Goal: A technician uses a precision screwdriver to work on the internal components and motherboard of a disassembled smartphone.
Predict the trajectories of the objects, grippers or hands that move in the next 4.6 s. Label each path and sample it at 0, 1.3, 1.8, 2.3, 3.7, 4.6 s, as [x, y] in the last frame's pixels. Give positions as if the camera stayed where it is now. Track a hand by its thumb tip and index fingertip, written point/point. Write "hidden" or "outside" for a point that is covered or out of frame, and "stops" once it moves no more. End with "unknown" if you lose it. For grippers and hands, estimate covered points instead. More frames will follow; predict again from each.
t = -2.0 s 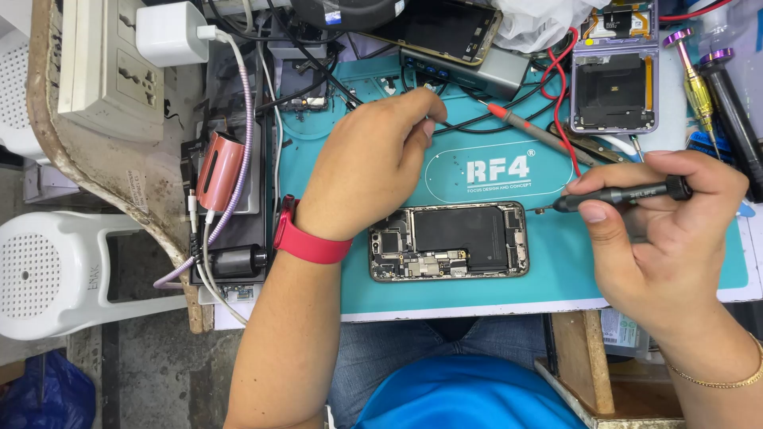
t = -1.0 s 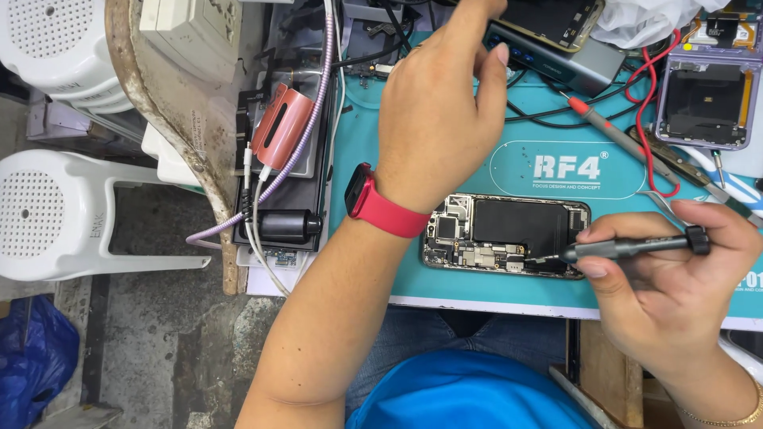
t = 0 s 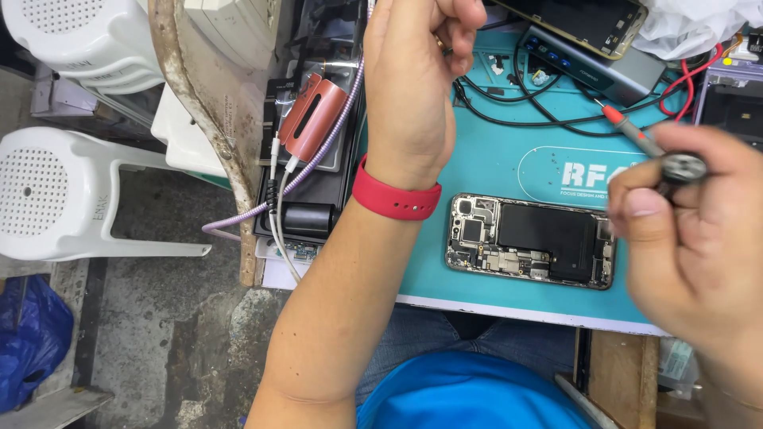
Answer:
black precision screwdriver: [677, 173] outside outside outside [725, 314] [691, 323]
opened smartphone with exposed motherboard: [531, 242] [736, 215] [663, 205] [552, 263] stops
left hand: outside/[476, 22] [703, 143]/[671, 172] [669, 158]/[652, 174] [587, 250]/[556, 237] [562, 286]/[561, 225] [560, 284]/[563, 224]
right hand: [639, 189]/[662, 142] [708, 261]/outside outside [762, 299]/outside [693, 318]/[720, 300] [652, 328]/[701, 330]

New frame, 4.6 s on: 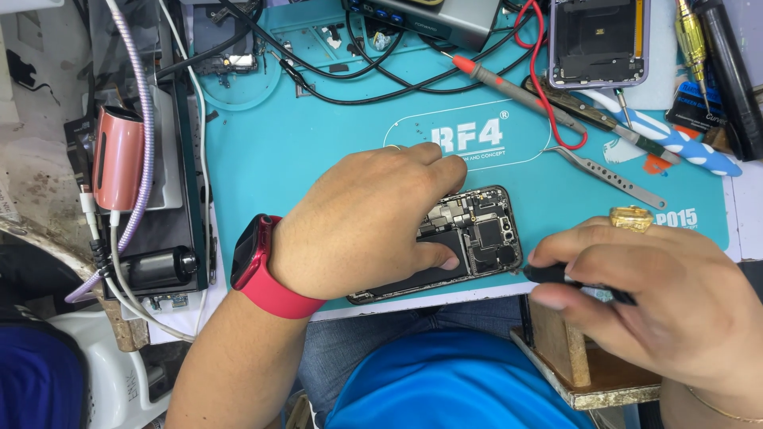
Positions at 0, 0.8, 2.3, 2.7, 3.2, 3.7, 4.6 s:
black precision screwdriver: [575, 279] [571, 281] [580, 275] [585, 270] [645, 232] [647, 226] [601, 247]
left hand: [451, 265]/[438, 200] [452, 266]/[439, 200] [452, 267]/[444, 200] [451, 267]/[441, 202] [517, 261]/[505, 252] [504, 223]/[482, 240] [479, 203]/[457, 216]
right hand: [538, 294]/[586, 283] [547, 294]/[582, 275] [548, 303]/[590, 284] [566, 288]/[588, 253] [612, 257]/[692, 218] [607, 238]/[687, 198] [565, 266]/[598, 218]

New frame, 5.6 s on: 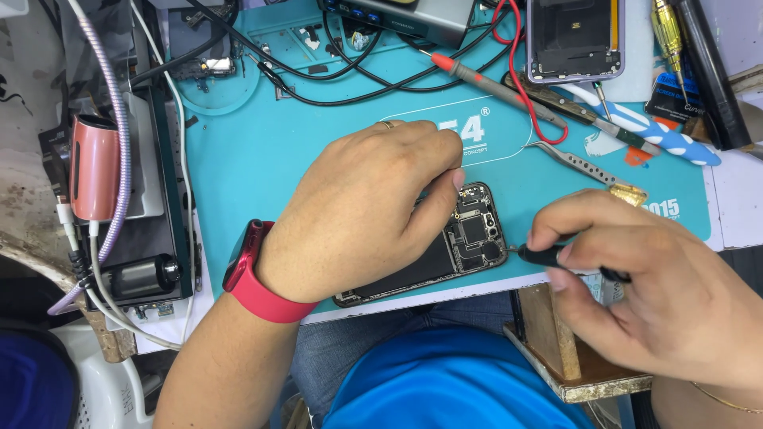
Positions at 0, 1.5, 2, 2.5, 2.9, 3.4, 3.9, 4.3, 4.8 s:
black precision screwdriver: [566, 259] [607, 233] [615, 148] [606, 152] [591, 153] [582, 165] [636, 139] [599, 167] [571, 179]
left hand: [453, 174]/[426, 191] [474, 214]/[449, 230] [458, 168]/[464, 168] [447, 162]/[482, 138] [437, 163]/[503, 121] [479, 148]/[519, 118] [437, 150]/[509, 106] [432, 127]/[483, 81] [445, 150]/[455, 120]
right hand: [551, 275]/[577, 269] [577, 258]/[623, 210] [589, 160]/[659, 136] [582, 163]/[645, 142] [568, 164]/[624, 146] [562, 177]/[616, 161] [608, 146]/[685, 132] [575, 184]/[638, 129] [550, 194]/[600, 144]

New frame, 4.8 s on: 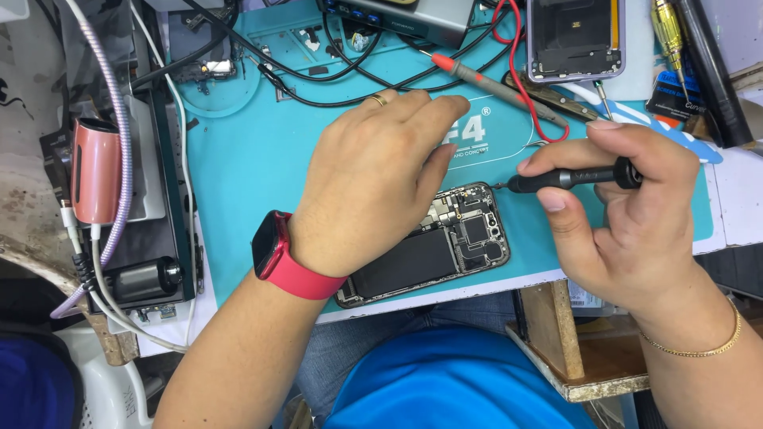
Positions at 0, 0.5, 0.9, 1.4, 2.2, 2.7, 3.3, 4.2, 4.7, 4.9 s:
black precision screwdriver: [571, 178] [528, 175] [549, 157] [550, 168] [613, 130] [614, 127] [603, 132] [584, 162] [555, 181] [553, 180]
left hand: [445, 149]/[455, 120] [431, 129]/[437, 99] [442, 149]/[457, 120] [455, 177]/[488, 157] [455, 182]/[518, 146] [460, 197]/[524, 166] [463, 192]/[521, 166] [448, 174]/[475, 153] [447, 187]/[481, 164] [448, 190]/[480, 164]
right hand: [550, 193]/[599, 142] [519, 199]/[512, 154] [511, 179]/[563, 124] [511, 198]/[567, 140] [571, 139]/[649, 105] [570, 132]/[646, 105] [559, 129]/[635, 109] [563, 176]/[616, 138] [533, 197]/[578, 151] [532, 198]/[575, 152]

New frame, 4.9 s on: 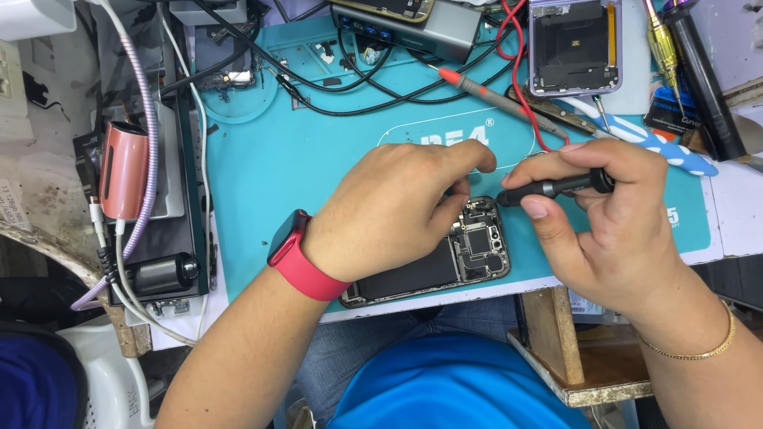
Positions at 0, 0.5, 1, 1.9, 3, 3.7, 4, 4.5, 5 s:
black precision screwdriver: [553, 187] [546, 192] [536, 197] [518, 204] [608, 140] [664, 124] [654, 129] [642, 141] [632, 163]
left hand: [454, 195]/[485, 172] [455, 188]/[477, 174] [447, 188]/[469, 182] [445, 139]/[454, 82] [480, 176]/[508, 155] [463, 169]/[516, 147] [461, 164]/[509, 142] [454, 308]/[458, 209] [427, 312]/[428, 254]
right hand: [534, 204]/[574, 161] [528, 205]/[566, 170] [516, 210]/[552, 171] [491, 224]/[525, 188] [568, 147]/[650, 113] [613, 130]/[707, 95] [603, 138]/[695, 97] [596, 152]/[673, 112] [594, 176]/[668, 126]

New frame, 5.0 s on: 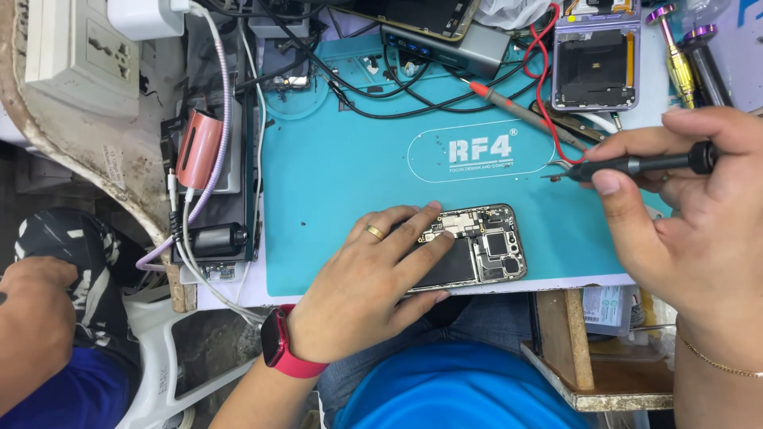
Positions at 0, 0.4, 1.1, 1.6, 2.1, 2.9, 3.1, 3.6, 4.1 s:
black precision screwdriver: [639, 164] [562, 212] [556, 213] [521, 216] [521, 215] [546, 215] [545, 214] [552, 211] [606, 170]
opened smartphone with exposed motherboard: [451, 248] [461, 239] [463, 234] [463, 234] [465, 234] [459, 235] [459, 235] [460, 236] [450, 248]
left hand: [444, 294]/[449, 240] [450, 282]/[450, 224] [451, 267]/[449, 225] [449, 268]/[448, 225] [445, 271]/[444, 228] [447, 273]/[446, 226] [447, 273]/[446, 226] [448, 278]/[447, 228] [443, 291]/[443, 241]
right hand: [605, 176]/[671, 131] [545, 225]/[563, 193] [539, 225]/[559, 195] [518, 243]/[540, 222] [505, 247]/[541, 217] [529, 228]/[560, 216] [529, 235]/[561, 212] [535, 235]/[572, 207] [586, 179]/[648, 162]

